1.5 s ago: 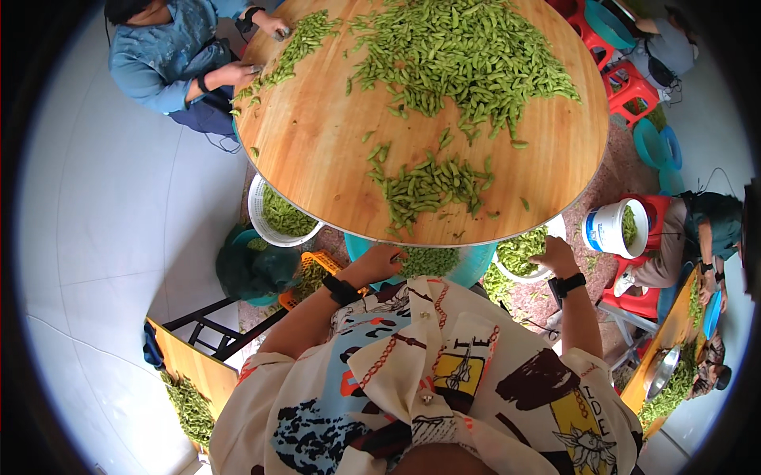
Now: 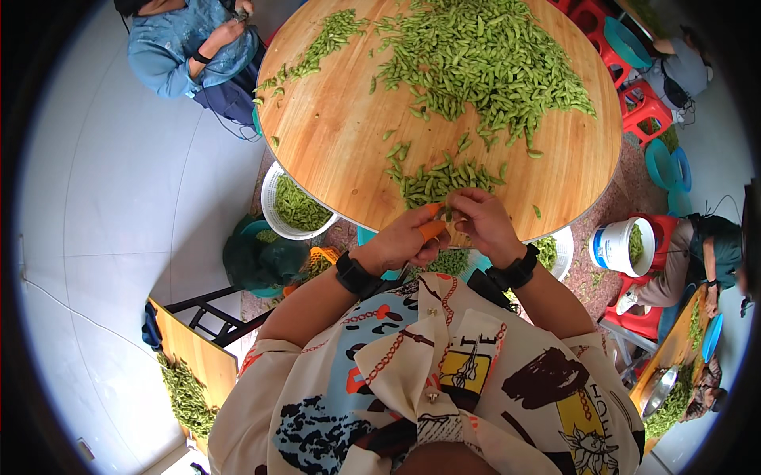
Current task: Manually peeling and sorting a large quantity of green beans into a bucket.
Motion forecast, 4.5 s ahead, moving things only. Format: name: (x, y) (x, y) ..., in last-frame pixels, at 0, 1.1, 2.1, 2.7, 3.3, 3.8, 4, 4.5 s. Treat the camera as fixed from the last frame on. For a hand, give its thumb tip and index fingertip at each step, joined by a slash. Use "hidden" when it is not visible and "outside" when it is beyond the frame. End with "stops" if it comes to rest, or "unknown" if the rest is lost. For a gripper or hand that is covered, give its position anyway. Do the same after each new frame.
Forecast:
small thin metal knife: (410, 255) hidden (390, 266) (414, 214) (426, 227) hidden hidden hidden
green bean pod: (448, 211) (442, 206) (439, 212) (441, 214) (445, 229) hidden hidden hidden
left hand: (444, 224)/(447, 227) (440, 224)/(446, 222) (433, 228)/(441, 230) (441, 222)/(449, 200) (440, 227)/(445, 214) (414, 260)/(417, 252) (414, 256)/(420, 249) (421, 247)/(427, 239)
right hand: (452, 197)/(449, 198) (447, 194)/(443, 195) (449, 208)/(444, 204) (447, 207)/(442, 207) (449, 221)/(446, 226) (539, 260)/(551, 260) (515, 223)/(518, 225) (495, 198)/(498, 197)

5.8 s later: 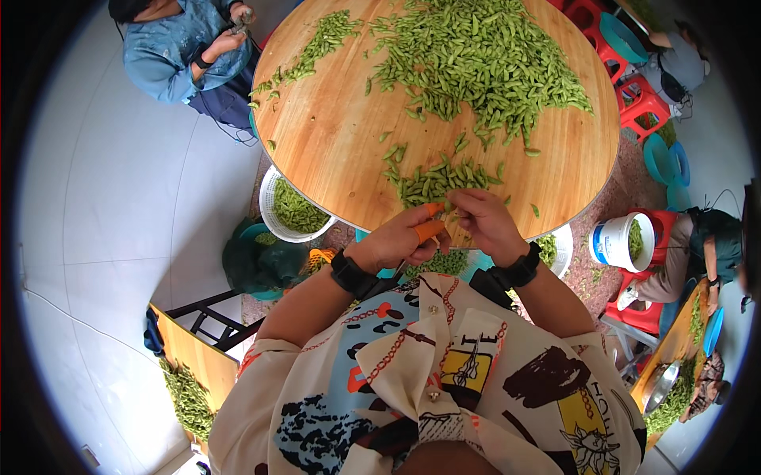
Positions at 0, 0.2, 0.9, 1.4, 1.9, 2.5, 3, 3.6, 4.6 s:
small thin metal knife: (403, 262) (403, 265) (402, 263) (408, 235) (414, 209) (420, 218) hidden hidden (408, 261)
green bean pod: hidden hidden hidden hidden hidden hidden hidden (492, 206) (440, 197)
left hand: (443, 223)/(453, 213) (442, 222)/(450, 220) (442, 222)/(447, 222) (440, 224)/(446, 225) (434, 213)/(435, 209) (438, 224)/(435, 218) (412, 263)/(416, 253) (417, 240)/(426, 240) (439, 212)/(448, 215)
right hand: (456, 194)/(448, 194) (454, 193)/(446, 193) (449, 196)/(445, 197) (442, 197)/(441, 201) (451, 198)/(446, 198) (455, 202)/(453, 205) (555, 254)/(560, 253) (501, 204)/(503, 197) (449, 199)/(445, 188)

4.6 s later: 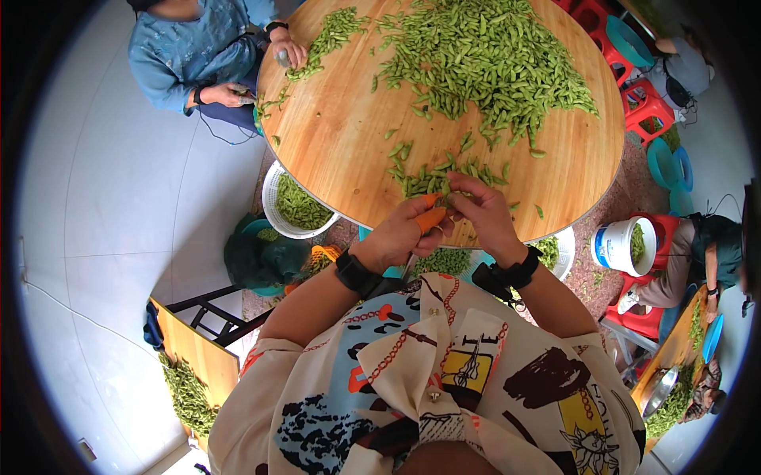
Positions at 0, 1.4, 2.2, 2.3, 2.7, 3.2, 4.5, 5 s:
small thin metal knife: (411, 260) hidden (423, 215) (421, 212) (422, 217) (414, 248) hidden hidden
green bean pod: (445, 196) (438, 209) (440, 210) (438, 209) (445, 219) (446, 210) hidden hidden
left hand: (444, 211)/(453, 215) (432, 221)/(438, 226) (444, 222)/(442, 206) (445, 221)/(445, 207) (445, 223)/(448, 216) (441, 206)/(452, 211) (425, 256)/(431, 253) (428, 244)/(435, 241)
right hand: (454, 198)/(450, 187) (442, 201)/(441, 202) (452, 207)/(449, 206) (452, 209)/(449, 208) (452, 215)/(451, 216) (452, 203)/(455, 207) (489, 188)/(494, 186) (482, 192)/(489, 188)

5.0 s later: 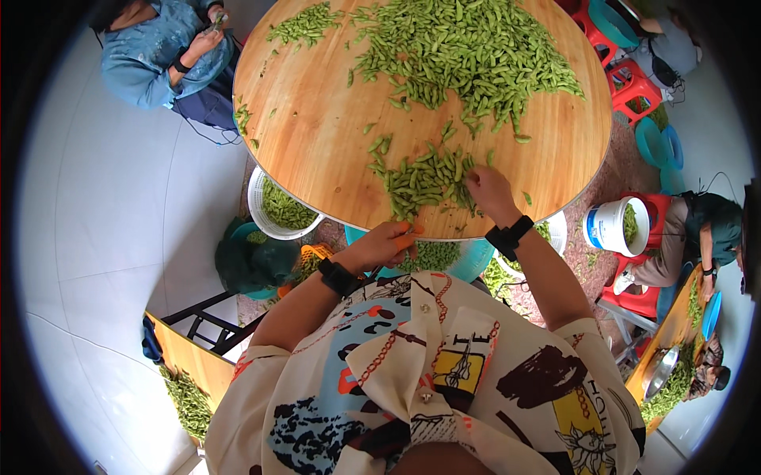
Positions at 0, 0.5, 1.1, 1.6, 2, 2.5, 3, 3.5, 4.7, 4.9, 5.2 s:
small thin metal knife: hidden (381, 259) (389, 263) (391, 246) (393, 233) (395, 218) (392, 213) stops
green bean pod: hidden (467, 169) (430, 196) (425, 204) (419, 214) (425, 209) (428, 212) (425, 217) (427, 219) (426, 216) (423, 214)
left hand: (414, 239)/(422, 235) (415, 221)/(426, 214) (426, 221)/(433, 222) (421, 224)/(428, 222) (419, 227)/(426, 227) (419, 221)/(421, 218) (414, 220)/(415, 221) (408, 211)/(414, 208) (414, 210)/(416, 209) stops
right hand: (467, 181)/(474, 177) (467, 171)/(466, 172) (437, 201)/(426, 187) (428, 199)/(431, 208) (421, 201)/(423, 206) (432, 209)/(429, 204) (430, 217)/(425, 210) (424, 213)/(426, 215) stops

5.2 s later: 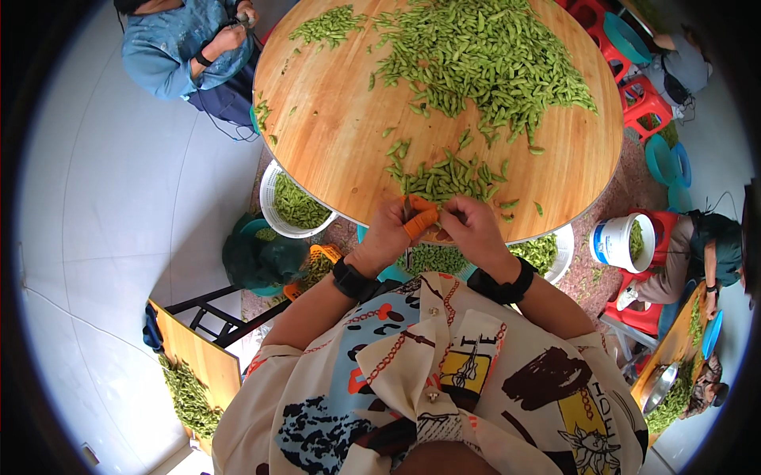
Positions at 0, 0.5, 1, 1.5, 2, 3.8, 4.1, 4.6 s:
small thin metal knife: (407, 211) (411, 218) (410, 235) (410, 252) (405, 268) (396, 271) (397, 269) (390, 265)
green bean pod: (439, 218) (444, 218) (447, 211) (443, 195) (431, 198) (445, 209) (446, 208) (426, 223)
left hand: (433, 215)/(436, 214) (436, 224)/(437, 224) (422, 253)/(423, 249) (432, 224)/(443, 219) (433, 223)/(440, 229) (436, 230)/(443, 234) (438, 229)/(445, 231) (423, 214)/(429, 228)
right hand: (440, 214)/(441, 217) (451, 213)/(453, 215) (456, 210)/(448, 207) (454, 204)/(445, 197) (446, 208)/(437, 198) (440, 218)/(443, 209) (445, 215)/(447, 209) (430, 223)/(431, 218)

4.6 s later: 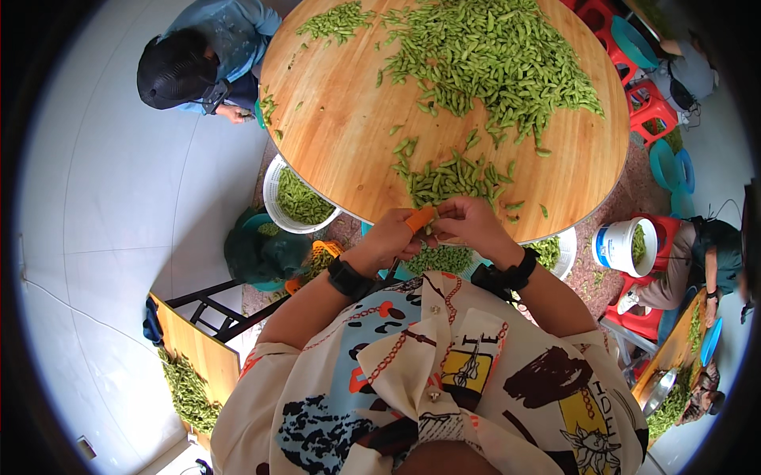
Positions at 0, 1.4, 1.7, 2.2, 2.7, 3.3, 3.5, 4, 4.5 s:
green bean pod: (512, 218) (512, 218) (512, 218) (510, 207) (466, 209) (455, 207) (453, 211) (447, 211) (447, 217)
left hand: (429, 213)/(435, 227) (418, 262)/(414, 265) (416, 258)/(413, 263) (416, 248)/(422, 240) (460, 222)/(471, 218) (451, 221)/(459, 223) (449, 224)/(456, 225) (442, 222)/(451, 222) (431, 227)/(441, 214)
right hand: (436, 222)/(436, 218) (561, 259)/(563, 261) (536, 226)/(537, 226) (515, 206)/(515, 202) (474, 201)/(466, 197) (462, 200)/(453, 196) (461, 202)/(453, 201) (457, 202)/(451, 204) (447, 224)/(449, 218)

